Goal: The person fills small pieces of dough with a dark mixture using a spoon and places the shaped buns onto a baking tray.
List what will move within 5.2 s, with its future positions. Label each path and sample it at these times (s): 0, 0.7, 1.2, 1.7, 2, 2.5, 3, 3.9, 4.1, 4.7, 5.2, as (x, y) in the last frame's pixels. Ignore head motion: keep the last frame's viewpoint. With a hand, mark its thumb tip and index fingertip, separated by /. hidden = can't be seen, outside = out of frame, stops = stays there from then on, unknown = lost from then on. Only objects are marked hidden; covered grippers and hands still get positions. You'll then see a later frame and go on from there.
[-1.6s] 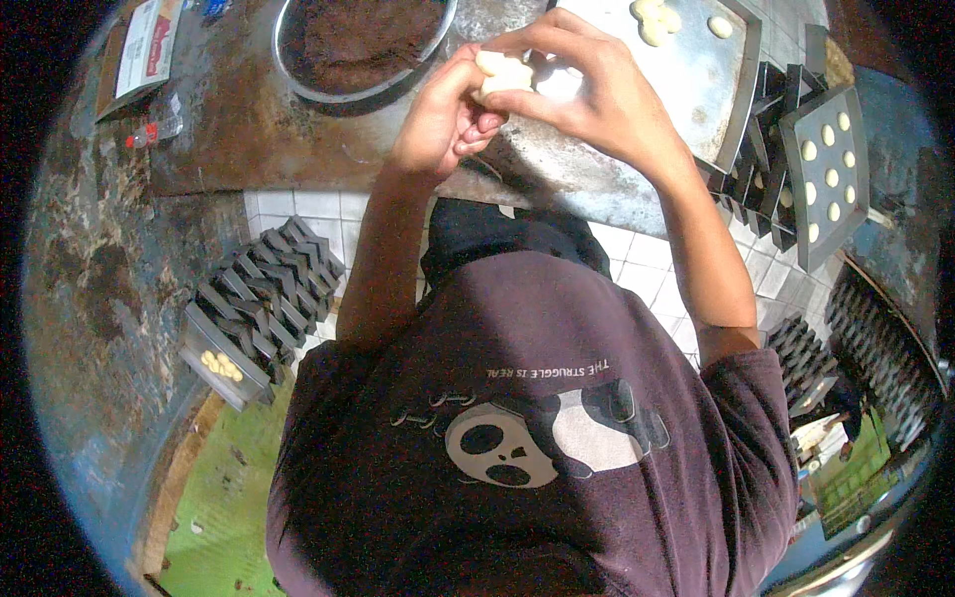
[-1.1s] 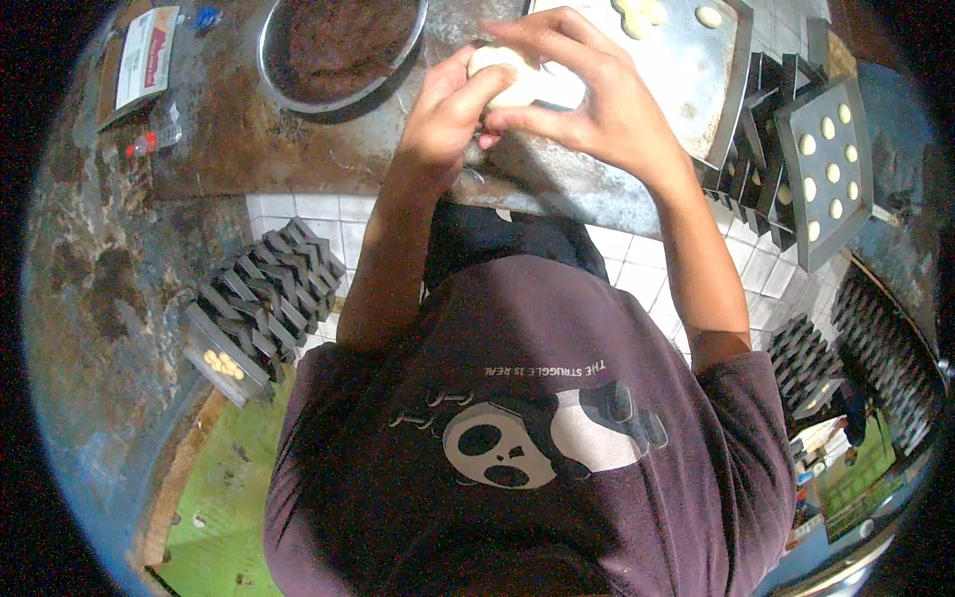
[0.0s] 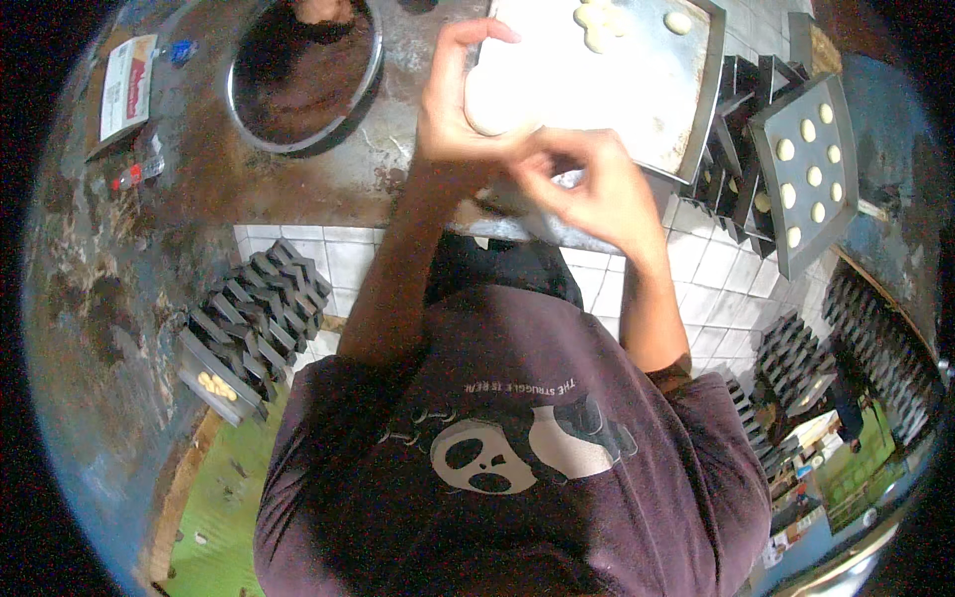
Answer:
pale dough bun: (501, 94) (592, 107) stops
pale dough bun: (564, 67) (564, 67) (564, 67) (491, 104) (371, 126) (272, 159) (288, 175) (207, 198) (208, 200) (237, 177) (256, 162)
metal spoon: hidden hidden (420, 193) (420, 193) (420, 193) (420, 193) (430, 193) (341, 112) (331, 111) (264, 140) (283, 156)
left hand: (542, 105)/(517, 37) (495, 160)/(480, 91) (446, 191)/(413, 144) (430, 102)/(452, 107) (333, 84)/(389, 108) (247, 118)/(288, 112) (305, 188)/(290, 154) (218, 189)/(213, 176) (225, 189)/(216, 180) (261, 172)/(247, 162) (275, 159)/(264, 146)
right hand: (532, 153)/(538, 138) (590, 122)/(595, 91) (591, 96)/(592, 84) (505, 101)/(504, 94) (370, 141)/(387, 120) (256, 96)/(273, 128) (430, 184)/(447, 173) (355, 110)/(363, 104) (344, 114)/(343, 111) (283, 136)/(273, 136) (339, 178)/(306, 157)

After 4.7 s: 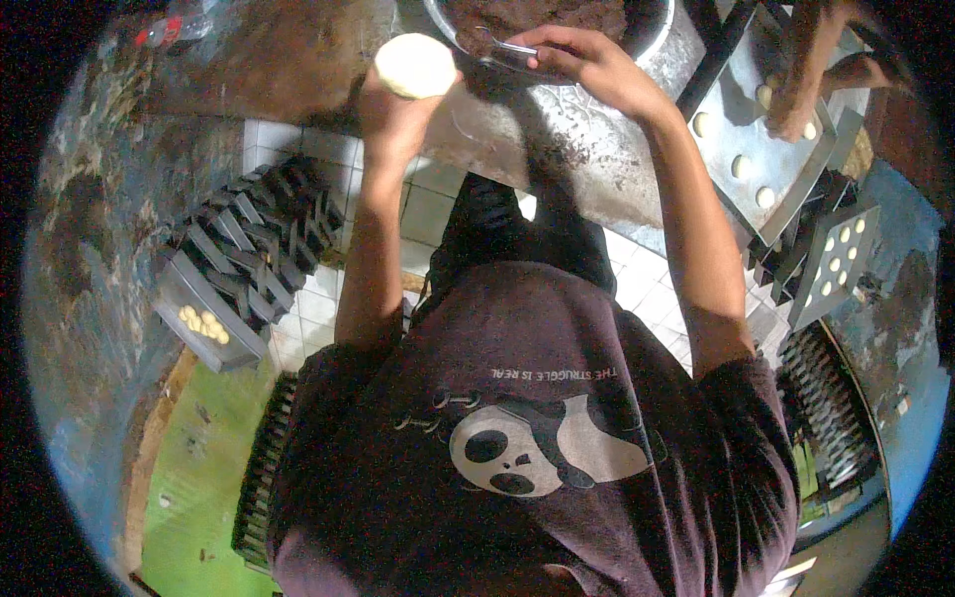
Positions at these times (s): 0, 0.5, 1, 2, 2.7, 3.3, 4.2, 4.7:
pale dough bun: (415, 66) (509, 72) (676, 170) (759, 214) (789, 240) (828, 240) (808, 190) hidden
metal spoon: (503, 45) (555, 91) hidden hidden (657, 175) stops
left hand: (458, 77)/(432, 53) (531, 82)/(519, 56) (662, 191)/(659, 136) (754, 196)/(758, 189) (779, 207)/(771, 189) (833, 253)/(844, 232) (782, 204)/(805, 157) (668, 172)/(676, 123)
right hand: (540, 58)/(514, 47) (600, 150)/(589, 111) (661, 205)/(692, 132) (773, 256)/(804, 201) (778, 252)/(801, 209) (802, 219)/(815, 193) (797, 193)/(803, 179) (771, 150)/(788, 145)

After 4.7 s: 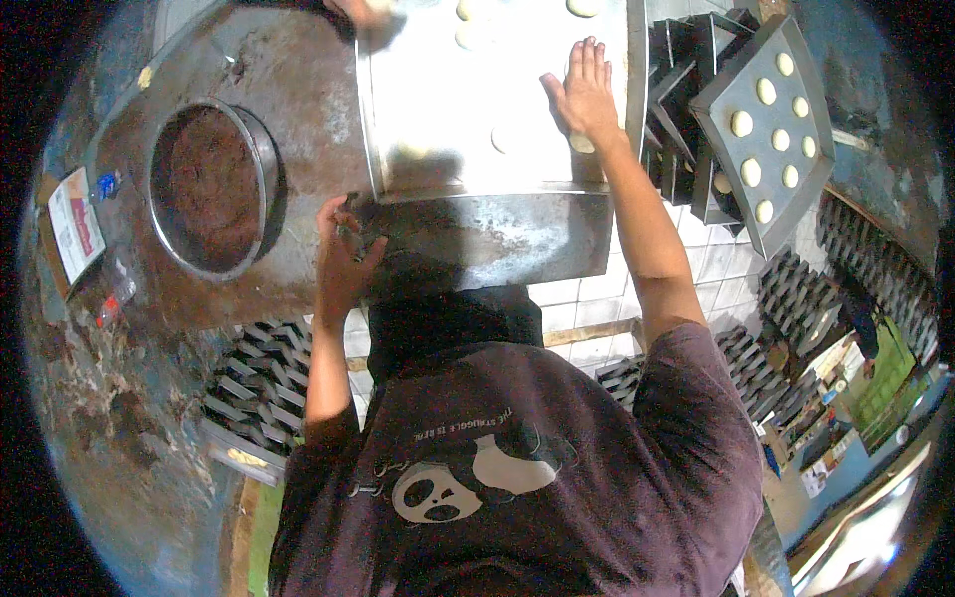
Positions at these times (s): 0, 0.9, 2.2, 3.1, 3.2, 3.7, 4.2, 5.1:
pale dough bun: (472, 36) (497, 79) (231, 353) (211, 326) (206, 329) (203, 336) (185, 331) (225, 308)
metal spoon: (351, 242) hidden hidden (250, 226) (260, 211) (278, 194) (189, 321) (379, 260)
left hand: (383, 241)/(349, 199) (374, 240)/(353, 212) (278, 343)/(257, 303) (228, 322)/(217, 310) (225, 326)/(213, 313) (222, 326)/(209, 317) (204, 322)/(189, 313) (250, 298)/(235, 283)
right hand: (555, 72)/(582, 43) (496, 69)/(496, 56) (193, 331)/(229, 317) (282, 239)/(259, 223) (279, 216)/(259, 204) (283, 201)/(286, 189) (223, 329)/(186, 333) (366, 268)/(376, 264)

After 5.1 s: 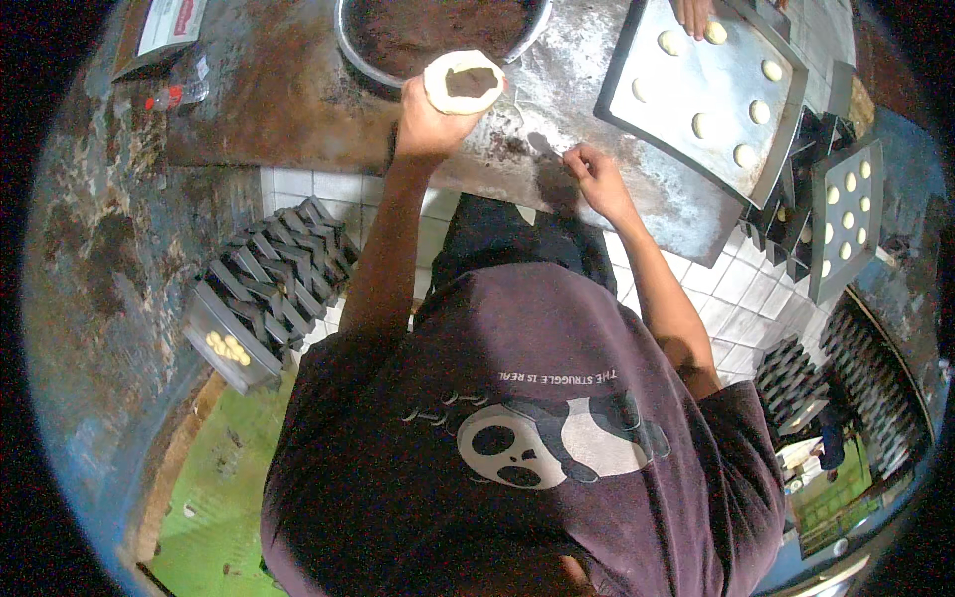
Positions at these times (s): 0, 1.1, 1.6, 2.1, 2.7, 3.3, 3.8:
pale dough bun: (464, 82) (665, 147) (667, 131) (706, 101) (805, 163) (764, 111) hidden
metal spoon: (569, 161) hidden hidden hidden hidden (692, 176) hidden
left hand: (505, 92)/(491, 70) (656, 132)/(661, 122) (681, 133)/(680, 120) (717, 114)/(695, 67) (832, 209)/(850, 156) (750, 117)/(767, 88) (646, 118)/(638, 54)
right hand: (569, 157)/(570, 162) (666, 181)/(688, 106) (705, 169)/(729, 104) (732, 124)/(710, 105) (800, 179)/(787, 147) (768, 125)/(772, 103) (700, 87)/(719, 67)

